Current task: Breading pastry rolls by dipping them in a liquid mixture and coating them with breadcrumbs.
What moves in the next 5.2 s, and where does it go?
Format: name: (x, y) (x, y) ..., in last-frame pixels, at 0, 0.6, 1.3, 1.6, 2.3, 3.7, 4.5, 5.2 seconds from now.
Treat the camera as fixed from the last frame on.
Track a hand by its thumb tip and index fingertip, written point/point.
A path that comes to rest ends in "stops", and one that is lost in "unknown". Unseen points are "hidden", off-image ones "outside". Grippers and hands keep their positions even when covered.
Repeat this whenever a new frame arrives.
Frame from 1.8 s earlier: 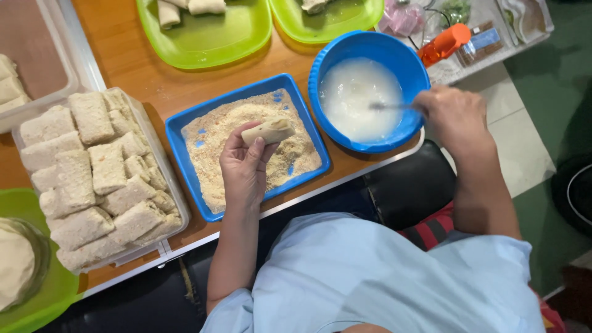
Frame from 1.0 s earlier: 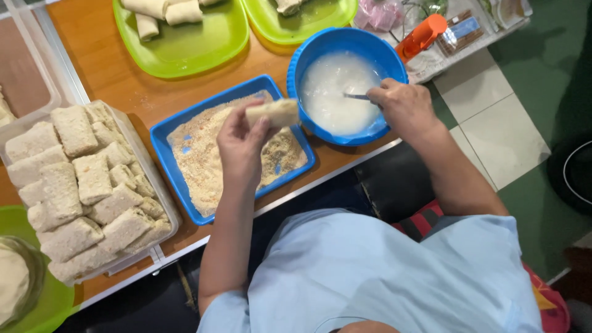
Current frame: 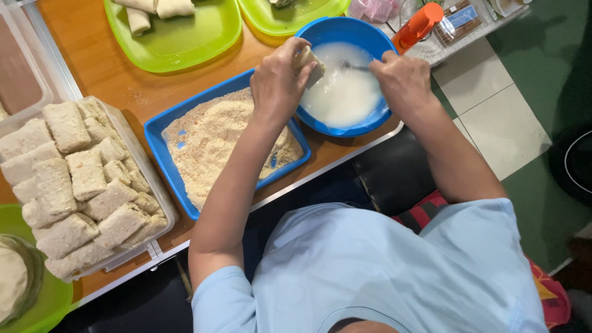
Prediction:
pale pastry roll: (309, 64) (310, 60) hidden hidden (316, 68) (317, 80) (319, 94) (325, 108)
metal spoon: (359, 68) (369, 105) (375, 74) (377, 77) (365, 79) (353, 72) (346, 93) (357, 110)
left hand: (314, 65)/(306, 45) (313, 64)/(307, 49) (322, 81)/(323, 78) (318, 70)/(322, 65) (300, 52)/(306, 43) (300, 52)/(306, 43) (300, 56)/(306, 48) (320, 77)/(325, 76)
right hand: (385, 75)/(382, 75) (398, 97)/(388, 101) (403, 79)/(402, 83) (404, 80)/(405, 86) (381, 79)/(381, 77) (374, 64)/(374, 64) (362, 92)/(365, 90) (372, 109)/(373, 106)

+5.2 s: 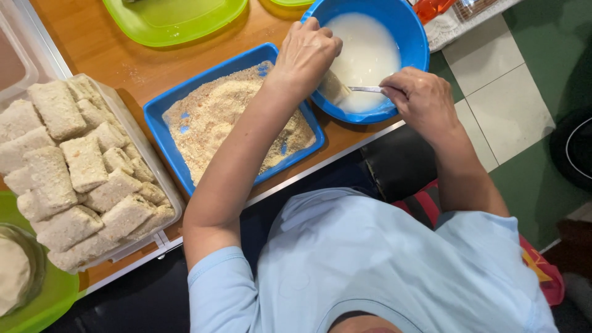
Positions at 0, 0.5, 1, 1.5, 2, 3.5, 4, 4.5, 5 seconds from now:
pale pastry roll: (332, 86) (335, 89) (343, 92) (346, 98) (346, 99) (364, 74) (374, 55) (378, 50) (372, 47)
left hand: (326, 50)/(332, 49) (325, 86)/(332, 72) (331, 91)/(332, 77) (337, 102)/(340, 85) (342, 108)/(344, 93) (370, 66)/(359, 60) (364, 66)/(375, 33) (361, 73)/(386, 34) (363, 50)/(372, 36)
right hand: (382, 88)/(383, 84) (389, 89)/(387, 84) (394, 90)/(391, 86) (397, 91)/(396, 87) (400, 92)/(399, 86) (375, 77)/(372, 61) (398, 49)/(381, 47) (409, 40)/(385, 41) (414, 43)/(378, 44)

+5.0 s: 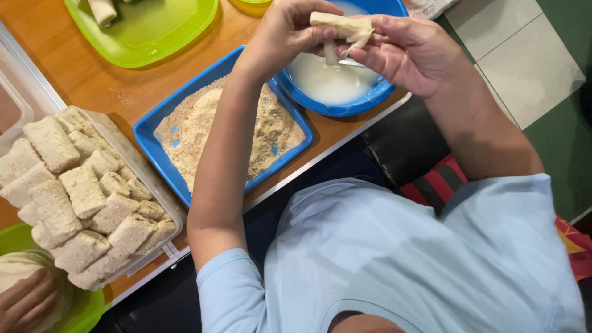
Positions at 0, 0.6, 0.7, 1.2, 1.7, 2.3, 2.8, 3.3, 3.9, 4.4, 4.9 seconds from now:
pale pastry roll: (342, 27) (342, 16) (345, 21) (342, 30) (339, 30) (337, 25) (335, 31) (338, 37) (215, 135) (213, 143) (207, 132)
left hand: (335, 31)/(342, 14) (330, 14)/(338, 27) (332, 15)/(339, 28) (342, 40)/(337, 26) (339, 35)/(335, 26) (337, 37)/(330, 20) (331, 43)/(324, 21) (333, 44)/(324, 29) (214, 148)/(201, 134) (212, 151)/(195, 141) (180, 129)/(153, 122)
right hand: (384, 14)/(349, 22) (377, 38)/(357, 21) (371, 40)/(357, 20) (356, 25)/(350, 20) (347, 36)/(341, 22) (342, 37)/(339, 29) (338, 56)/(329, 30) (343, 52)/(332, 34) (226, 138)/(213, 119) (219, 137)/(210, 124) (199, 113)/(194, 97)

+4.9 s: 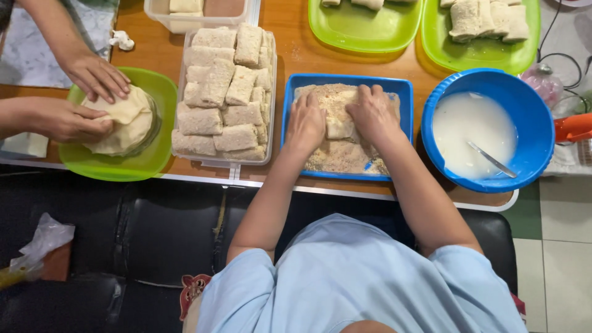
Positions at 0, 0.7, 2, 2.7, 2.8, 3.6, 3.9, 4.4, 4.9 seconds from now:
pale pastry roll: (339, 126) (341, 121) (347, 141) (341, 136) (340, 137) (342, 135) (345, 140) (340, 134) (340, 136)
left hand: (325, 109)/(309, 90) (324, 124)/(334, 101) (331, 174)/(316, 123) (336, 161)/(332, 123) (338, 165)/(334, 126) (335, 172)/(326, 127) (321, 170)/(315, 130) (319, 148)/(331, 123) (323, 157)/(330, 128)
right hand: (349, 110)/(356, 97) (346, 124)/(344, 111) (361, 174)/(371, 135) (347, 157)/(346, 127) (345, 161)/(344, 131) (352, 162)/(354, 125) (363, 163)/(368, 137) (352, 146)/(348, 130) (346, 162)/(347, 128)

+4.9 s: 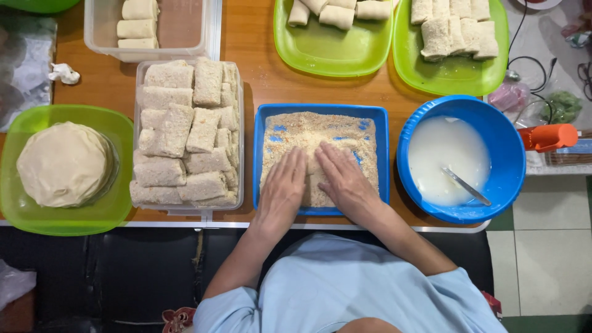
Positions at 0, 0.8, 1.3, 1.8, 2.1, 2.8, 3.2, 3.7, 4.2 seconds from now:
pale pastry roll: (313, 159) (312, 161) (312, 161) (318, 155) (327, 153) (310, 157) (321, 153) (324, 160) (329, 147)
left hand: (297, 180)/(302, 150) (295, 184)/(281, 149) (299, 180)/(296, 144) (304, 172)/(303, 136) (312, 184)/(296, 142) (298, 168)/(292, 156) (304, 169)/(311, 138) (314, 175)/(314, 147) (317, 160)/(302, 149)
right hand: (320, 185)/(320, 152) (321, 195)/(321, 187) (323, 182)/(315, 144) (327, 177)/(320, 136) (339, 184)/(348, 147) (320, 173)/(317, 164) (331, 182)/(326, 138) (333, 181)/(329, 148) (344, 156)/(351, 133)

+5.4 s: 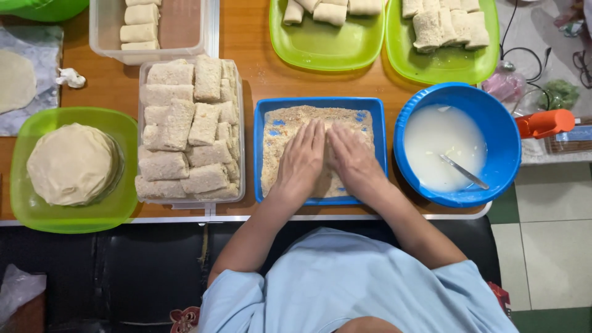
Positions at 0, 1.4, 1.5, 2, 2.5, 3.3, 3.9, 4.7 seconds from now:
pale pastry roll: hidden (327, 146) (327, 146) (325, 155) (322, 154) (320, 156) (323, 155) (321, 149)
left hand: (313, 150)/(319, 121) (304, 173)/(304, 154) (305, 171)/(305, 155) (313, 160)/(317, 132) (306, 164)/(311, 134) (303, 158)/(308, 129) (309, 159)/(314, 133) (304, 164)/(306, 150)
right hand: (332, 159)/(331, 130) (321, 186)/(318, 164) (321, 180)/(318, 164) (331, 166)/(327, 136) (325, 174)/(322, 142) (332, 166)/(321, 150) (329, 171)/(327, 138) (317, 175)/(311, 157)

